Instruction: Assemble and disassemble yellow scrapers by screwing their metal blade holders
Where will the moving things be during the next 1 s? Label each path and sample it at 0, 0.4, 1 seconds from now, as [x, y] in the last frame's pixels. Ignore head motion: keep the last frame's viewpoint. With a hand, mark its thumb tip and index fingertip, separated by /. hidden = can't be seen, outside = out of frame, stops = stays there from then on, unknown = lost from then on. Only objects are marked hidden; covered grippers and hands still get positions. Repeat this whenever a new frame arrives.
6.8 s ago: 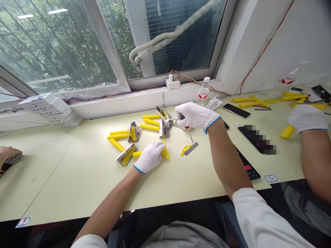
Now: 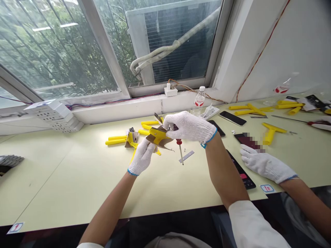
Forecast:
screwdriver with red and purple handle: [179, 142] [178, 143] [182, 149]
yellow scraper: [155, 138] [155, 139] [161, 142]
left hand: [153, 143]/[155, 147] [156, 145]/[159, 149] [160, 152]/[152, 139]
right hand: [165, 132]/[167, 129] [164, 134]/[166, 129] [169, 138]/[175, 142]

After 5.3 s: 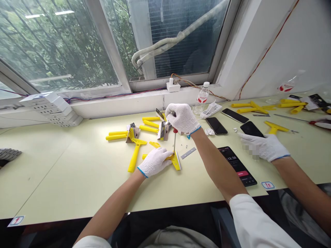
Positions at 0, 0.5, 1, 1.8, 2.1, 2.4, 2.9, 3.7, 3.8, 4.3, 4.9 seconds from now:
screwdriver with red and purple handle: hidden hidden hidden [176, 130] [176, 130] [176, 130] [176, 130] [177, 133] [176, 134] [168, 143] [173, 141]
yellow scraper: [167, 158] [166, 158] [166, 158] [166, 158] [166, 158] [165, 158] [165, 158] [166, 159] [166, 159] [161, 161] [159, 162]
left hand: [171, 161]/[173, 155] [171, 161]/[173, 155] [171, 161]/[173, 155] [170, 161]/[172, 156] [170, 161]/[172, 156] [170, 161]/[172, 156] [170, 162]/[172, 156] [170, 162]/[172, 156] [170, 162]/[172, 157] [165, 164]/[166, 161] [167, 159]/[166, 162]

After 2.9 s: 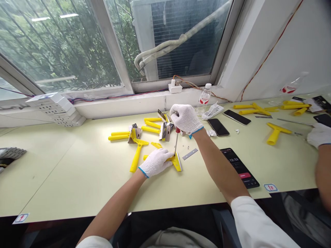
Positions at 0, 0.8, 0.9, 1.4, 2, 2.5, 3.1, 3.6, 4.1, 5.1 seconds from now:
screwdriver with red and purple handle: [178, 131] [179, 133] [178, 135] [171, 143] [175, 141] [175, 142] [175, 142] [170, 144] [174, 142] [171, 145]
yellow scraper: [167, 158] [168, 159] [167, 159] [163, 161] [161, 163] stops
left hand: [172, 162]/[174, 157] [172, 162]/[174, 157] [172, 163]/[174, 157] [166, 164]/[168, 161] stops
right hand: [166, 115]/[170, 114] [167, 121]/[173, 120] [166, 122]/[173, 121] [166, 135]/[168, 135] [166, 136]/[169, 130] unknown

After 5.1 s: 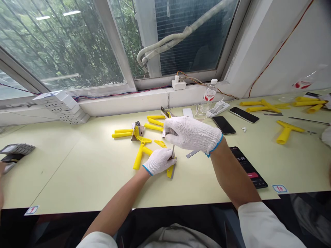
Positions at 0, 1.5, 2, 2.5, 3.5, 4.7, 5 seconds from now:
screwdriver with red and purple handle: [174, 143] [174, 143] [173, 145] [172, 144] [173, 143] [173, 142] [166, 142]
right hand: [173, 134]/[172, 131] [177, 133]/[174, 131] [175, 136]/[174, 134] [170, 136]/[170, 134] [168, 133]/[172, 132] [168, 134]/[168, 129] [167, 135]/[161, 134]

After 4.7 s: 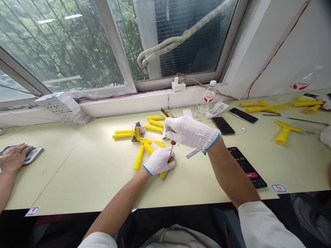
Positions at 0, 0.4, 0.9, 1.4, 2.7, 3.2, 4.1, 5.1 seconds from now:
screwdriver with red and purple handle: [173, 143] [166, 142] [177, 140] [179, 143] [175, 141] [173, 142] hidden [187, 143]
yellow scraper: [159, 161] [161, 162] [162, 160] [162, 162] [162, 161] [162, 161] [162, 160] [159, 151]
left hand: [172, 162]/[172, 160] [174, 159]/[170, 157] [170, 162]/[167, 161] [171, 165]/[169, 163] [171, 165]/[169, 163] [171, 165]/[171, 161] [162, 164]/[169, 161] [155, 154]/[163, 148]
right hand: [168, 134]/[168, 130] [167, 136]/[161, 135] [174, 144]/[180, 126] [176, 145]/[186, 130] [176, 141]/[168, 138] [177, 140]/[168, 142] unknown

